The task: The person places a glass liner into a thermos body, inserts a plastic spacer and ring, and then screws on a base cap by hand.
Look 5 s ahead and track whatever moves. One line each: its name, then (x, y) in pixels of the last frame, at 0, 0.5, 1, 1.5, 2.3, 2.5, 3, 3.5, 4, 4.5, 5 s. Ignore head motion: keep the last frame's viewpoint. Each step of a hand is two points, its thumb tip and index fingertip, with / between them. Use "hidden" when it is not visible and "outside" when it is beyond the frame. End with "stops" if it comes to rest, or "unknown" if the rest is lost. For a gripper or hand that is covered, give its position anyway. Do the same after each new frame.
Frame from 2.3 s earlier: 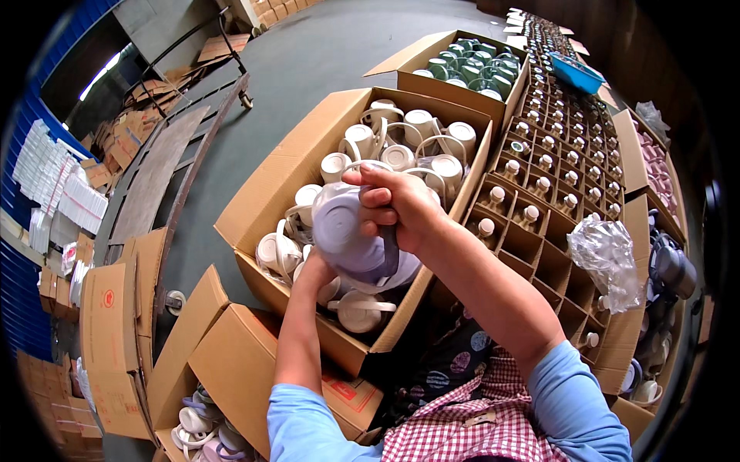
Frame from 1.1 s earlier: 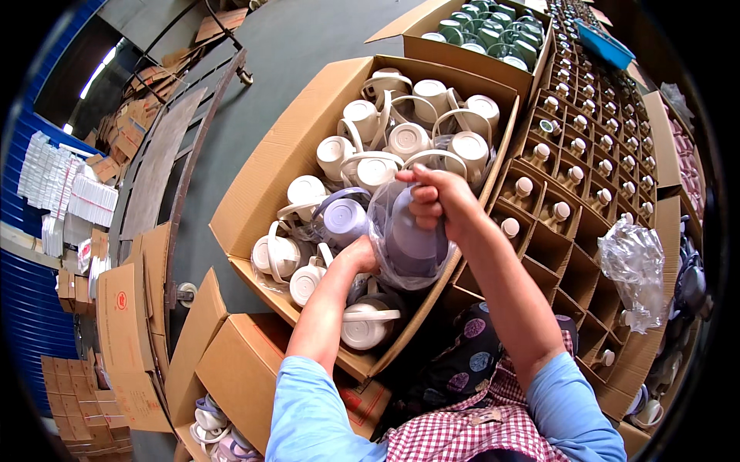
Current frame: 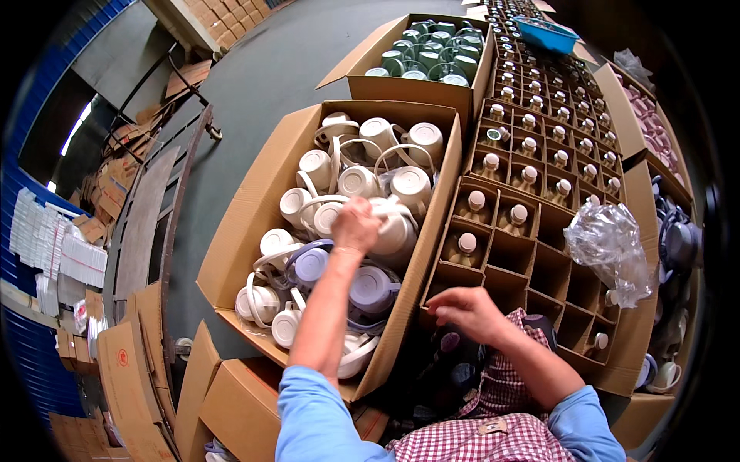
white thermos body: (391, 231) (365, 237) (511, 356) (483, 348) (483, 348) (483, 348) (483, 348) (483, 348) (483, 348) (483, 348) (514, 351)
grey base cap: hidden (539, 236) (543, 276) (545, 278) (476, 227) (417, 200) (389, 244) (398, 249) (386, 231) (472, 217) (540, 275)
silvery glass liner: (464, 249) (464, 249) (464, 249) (463, 250) (461, 251) (460, 251) (475, 215) (555, 214) (548, 300) (542, 314) hidden
left hand: (383, 216)/(374, 211) (147, 311)/(174, 303) (464, 442)/(481, 420) (412, 285)/(517, 206) (499, 248)/(468, 154) (379, 186)/(376, 174) (412, 246)/(438, 239) (463, 208)/(497, 209) (434, 225)/(470, 212) (458, 244)/(426, 198) (560, 320)/(571, 282)
right hand: (438, 309)/(429, 303) (519, 211)/(499, 197) (524, 267)/(523, 258) (599, 267)/(575, 214) (480, 191)/(465, 188) (458, 240)/(456, 232) (500, 217)/(480, 176) (624, 147)/(582, 116) (575, 231)/(555, 221) (550, 323)/(529, 291) (575, 234)/(564, 250)

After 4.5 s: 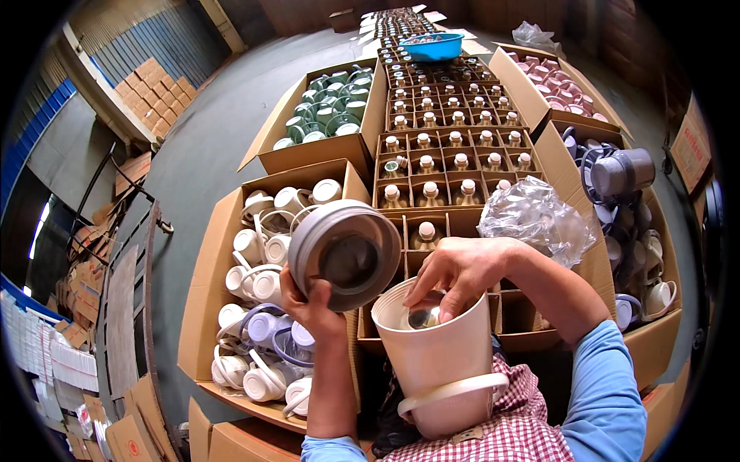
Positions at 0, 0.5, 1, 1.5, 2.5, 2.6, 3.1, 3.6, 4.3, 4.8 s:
white thermos body: (441, 360) (441, 350) (447, 354) (445, 352) (444, 356) (439, 353) (454, 346) (444, 347) (445, 346) (439, 351)
grey base cap: (345, 255) (425, 280) (430, 280) (431, 284) (426, 285) (422, 286) (441, 272) (432, 278) (437, 278) (425, 284)
left hand: (319, 282)/(299, 254) (422, 316)/(418, 281) (435, 317)/(422, 287) (422, 320)/(417, 280) (422, 302)/(420, 284) (403, 309)/(407, 285) (443, 296)/(433, 282) (442, 296)/(427, 281) (449, 302)/(444, 282) (400, 312)/(414, 295)
right hand: (437, 319)/(415, 298) (435, 234)/(432, 252) (441, 238)/(438, 258) (449, 239)/(441, 264) (436, 240)/(435, 269) (440, 232)/(430, 263) (487, 208)/(423, 234) (484, 219)/(425, 250) (478, 221)/(435, 258) (450, 244)/(435, 276)

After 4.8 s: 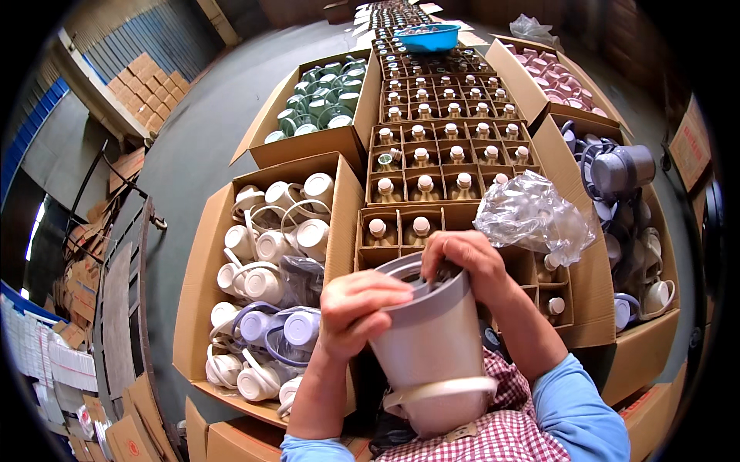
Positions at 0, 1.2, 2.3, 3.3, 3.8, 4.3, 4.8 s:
white thermos body: (432, 356) (476, 400) (446, 356) (469, 339) (689, 278) (663, 296) (640, 306)
grey base cap: (419, 285) (488, 345) (432, 281) (429, 215) hidden hidden hidden
clear plastic bag: (534, 216) (534, 216) (441, 227) (429, 243) (657, 239) (642, 294) (626, 294)
left hand: (392, 318)/(408, 298) (398, 347)/(423, 337) (360, 251)/(355, 231) (411, 323)/(429, 302) (632, 283)/(616, 288) (606, 286)/(604, 284) (527, 293)/(527, 294)
right hand: (446, 245)/(430, 277) (510, 331)/(508, 316) (530, 240)/(523, 234) (513, 445)/(516, 434) (626, 395)/(629, 382) (693, 281)/(687, 283) (649, 287)/(650, 287)

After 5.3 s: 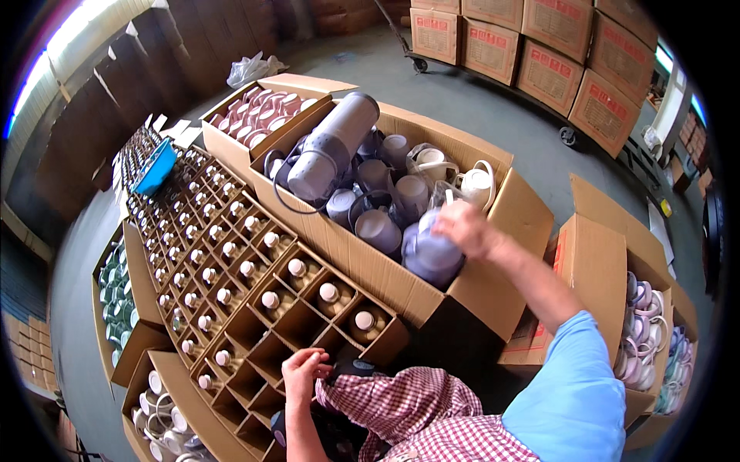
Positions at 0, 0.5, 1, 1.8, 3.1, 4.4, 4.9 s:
purple thermos body: (435, 246) (319, 281) (302, 426) outside (266, 460) stops
dark purple base cap: hidden (186, 356) (226, 378) (205, 433) (170, 412) (147, 441) (154, 441)
silvery glass liner: (365, 325) (365, 325) (365, 325) (365, 325) (355, 329) (165, 391) (208, 438)
left hand: (316, 353)/(322, 348) (273, 344)/(282, 327) (243, 410)/(260, 389) (174, 431)/(201, 402) (149, 441)/(147, 412) (152, 410)/(155, 380) (154, 435)/(156, 394)
right hand: (437, 237)/(438, 232) (585, 218)/(563, 250) (341, 416)/(345, 420) (186, 441)/(183, 419) (298, 317)/(299, 311) (134, 350)/(118, 310) (218, 444)/(197, 421)

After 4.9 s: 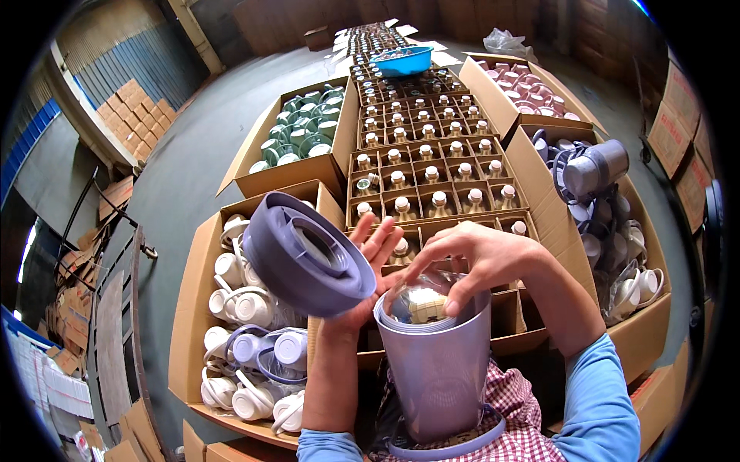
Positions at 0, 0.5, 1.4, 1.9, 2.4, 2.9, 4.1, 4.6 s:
purple thermos body: (437, 367) (437, 367) (435, 360) (432, 363) (433, 363) (429, 360) (426, 358) (421, 359)
dark purple base cap: (309, 256) (351, 257) (430, 284) (425, 288) (429, 291) (417, 284) (414, 285) (406, 291)
silvery glass liner: (427, 300) (430, 316) hidden hidden hidden hidden hidden hidden
left hand: (326, 252)/(367, 217) (324, 298)/(301, 259) (425, 335)/(415, 288) (422, 306)/(419, 288) (409, 304)/(413, 291) (338, 257)/(396, 258) (343, 285)/(380, 270) (355, 285)/(398, 280)
right hand: (445, 314)/(415, 276) (444, 266)/(422, 251) (446, 237)/(447, 260) (456, 219)/(412, 265) (402, 182)/(437, 219) (424, 224)/(421, 244) (449, 236)/(425, 263) (478, 235)/(436, 263)

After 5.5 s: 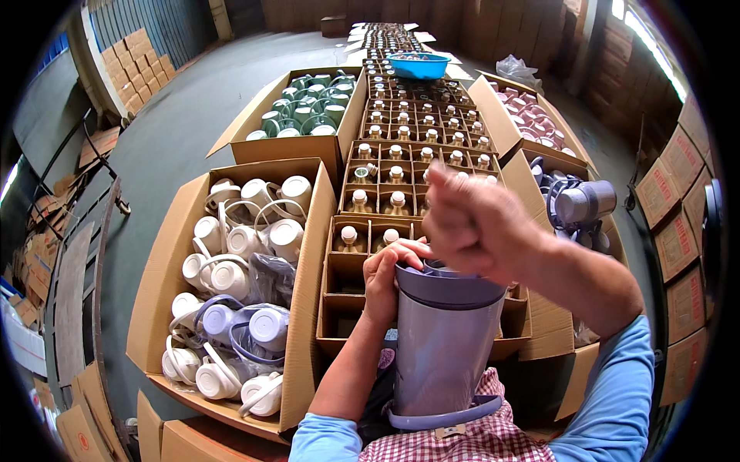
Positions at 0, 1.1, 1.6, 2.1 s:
purple thermos body: (445, 352) (450, 348) (428, 353) (433, 364)
dark purple base cap: (451, 280) (450, 269) (407, 283) (415, 292)
left hand: (389, 248)/(419, 265) (478, 301)/(463, 277) (352, 298)/(375, 277) (347, 272)/(386, 282)
right hand: (448, 149)/(466, 202) (470, 203)/(431, 230) (450, 206)/(418, 265) (443, 206)/(470, 240)

